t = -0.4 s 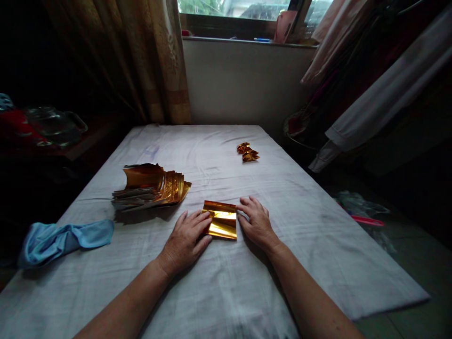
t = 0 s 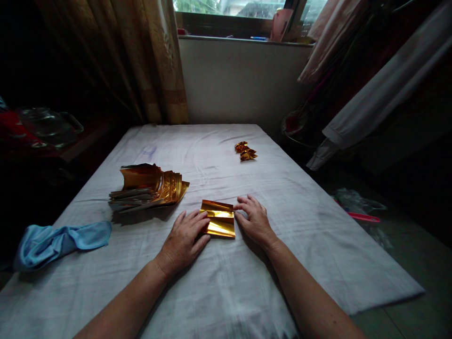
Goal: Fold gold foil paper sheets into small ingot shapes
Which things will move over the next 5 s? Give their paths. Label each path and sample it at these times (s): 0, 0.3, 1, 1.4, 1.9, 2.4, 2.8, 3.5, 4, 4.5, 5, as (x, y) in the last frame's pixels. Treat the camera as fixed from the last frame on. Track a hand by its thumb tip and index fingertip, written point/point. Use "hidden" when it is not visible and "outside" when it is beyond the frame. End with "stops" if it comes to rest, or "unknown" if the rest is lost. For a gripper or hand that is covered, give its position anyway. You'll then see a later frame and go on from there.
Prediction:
gold foil paper sheet with white back: (218, 219) (217, 218) (211, 209) (212, 203) (212, 211) (217, 212) (215, 216) (216, 218) (211, 222) (211, 219) (212, 205)
left hand: (206, 236)/(211, 222) (204, 230)/(206, 231) (196, 216)/(197, 216) (199, 216)/(196, 218) (200, 228)/(194, 202) (200, 225)/(208, 215) (205, 226)/(208, 209) (209, 226)/(210, 212) (207, 210)/(201, 205) (208, 205)/(206, 205) (208, 201)/(206, 189)
right hand: (238, 213)/(232, 210) (236, 212)/(232, 211) (232, 211)/(226, 208) (236, 186)/(233, 189) (222, 190)/(215, 187) (219, 193)/(212, 186) (214, 206)/(208, 196) (223, 217)/(220, 194) (222, 220)/(214, 213) (220, 222)/(213, 206) (217, 215)/(212, 199)

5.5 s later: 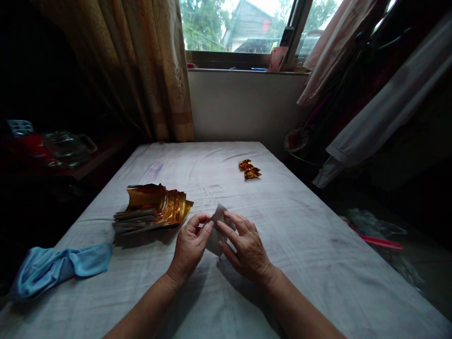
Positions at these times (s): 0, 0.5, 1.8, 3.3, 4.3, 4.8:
gold foil paper sheet with white back: (217, 231) (218, 233) (215, 231) (220, 234) (219, 233) (206, 243)
right hand: (223, 240)/(217, 223) (224, 239)/(217, 220) (225, 237)/(221, 218) (232, 227)/(232, 222) (231, 232)/(231, 215) (241, 235)/(226, 221)

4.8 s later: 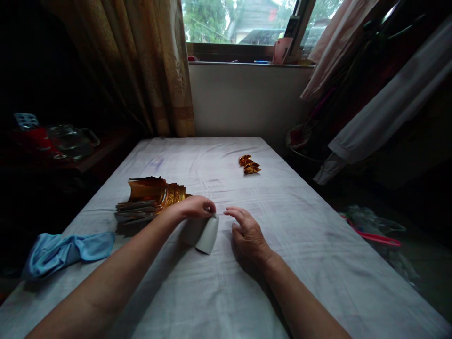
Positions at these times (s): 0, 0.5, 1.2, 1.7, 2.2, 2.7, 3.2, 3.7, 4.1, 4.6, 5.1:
left hand: (210, 216)/(214, 216) (208, 223)/(209, 225) (203, 259)/(203, 253) (197, 248)/(194, 253) (195, 240)/(191, 249) (196, 240)/(190, 249) (197, 241)/(190, 250) (195, 242)/(190, 249) (205, 245)/(212, 241) (191, 249)/(203, 247) (175, 254)/(188, 253)
right hand: (237, 227)/(223, 213) (226, 233)/(215, 220) (220, 246)/(212, 243) (222, 234)/(220, 237) (224, 230)/(225, 235) (223, 230)/(225, 237) (223, 230)/(226, 236) (223, 231)/(226, 236) (221, 231)/(218, 232) (216, 236)/(220, 232) (225, 234)/(224, 231)

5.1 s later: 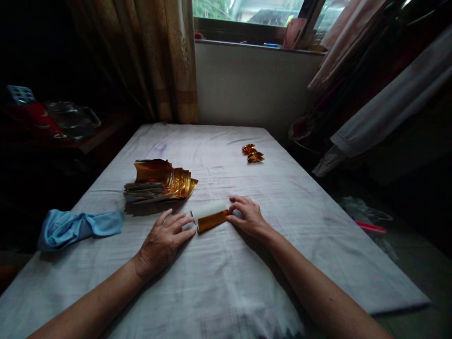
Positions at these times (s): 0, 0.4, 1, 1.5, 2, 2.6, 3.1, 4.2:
gold foil paper sheet with white back: (211, 217) (215, 217) (209, 213) (219, 219) (223, 222) (224, 222) (225, 219) (225, 216)
left hand: (183, 232)/(195, 232) (190, 229)/(201, 220) (201, 228)/(206, 217) (196, 218)/(214, 210) (212, 247)/(217, 219) (211, 234)/(216, 227) (213, 219)/(210, 224) (228, 244)/(231, 226)
right hand: (229, 216)/(228, 213) (245, 215)/(231, 206) (211, 232)/(213, 219) (233, 221)/(225, 218) (242, 241)/(226, 231) (242, 234)/(235, 235) (242, 223)/(238, 226) (240, 221)/(242, 226)

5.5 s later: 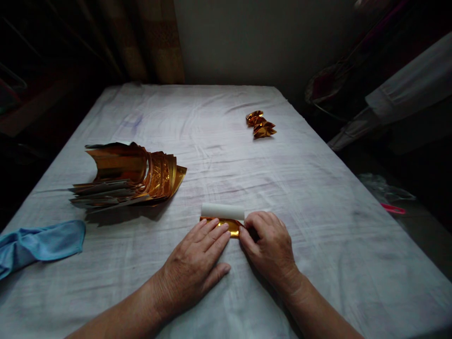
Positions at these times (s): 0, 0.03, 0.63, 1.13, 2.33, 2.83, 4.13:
gold foil paper sheet with white back: (223, 219) (223, 219) (224, 219) (224, 219) (221, 216) (216, 220) (234, 235)
left hand: (226, 263)/(232, 235) (226, 263)/(232, 235) (226, 262)/(231, 235) (226, 262)/(231, 234) (226, 266)/(231, 234) (187, 259)/(194, 237) (213, 248)/(214, 247)
right hand: (244, 225)/(247, 233) (244, 225)/(247, 233) (244, 225)/(239, 225) (245, 231)/(237, 222) (226, 260)/(226, 226) (229, 259)/(228, 226) (229, 257)/(222, 247)

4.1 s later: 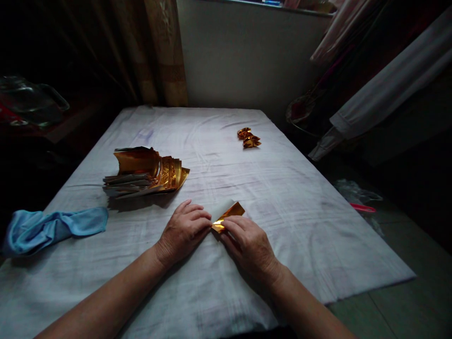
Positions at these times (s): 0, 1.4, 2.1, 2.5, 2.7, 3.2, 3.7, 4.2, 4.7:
left hand: (211, 226)/(212, 227) (210, 239)/(218, 228) (213, 241)/(217, 231) (212, 239)/(216, 230) (211, 239)/(217, 230) (211, 238)/(217, 231) (211, 238)/(216, 233) (208, 234)/(214, 227) (214, 228)/(207, 224)
right hand: (223, 231)/(218, 225) (225, 222)/(228, 229) (224, 222)/(228, 229) (229, 222)/(229, 228) (225, 224)/(228, 227) (222, 222)/(227, 223) (224, 215)/(226, 218) (236, 217)/(231, 210) (236, 225)/(230, 214)

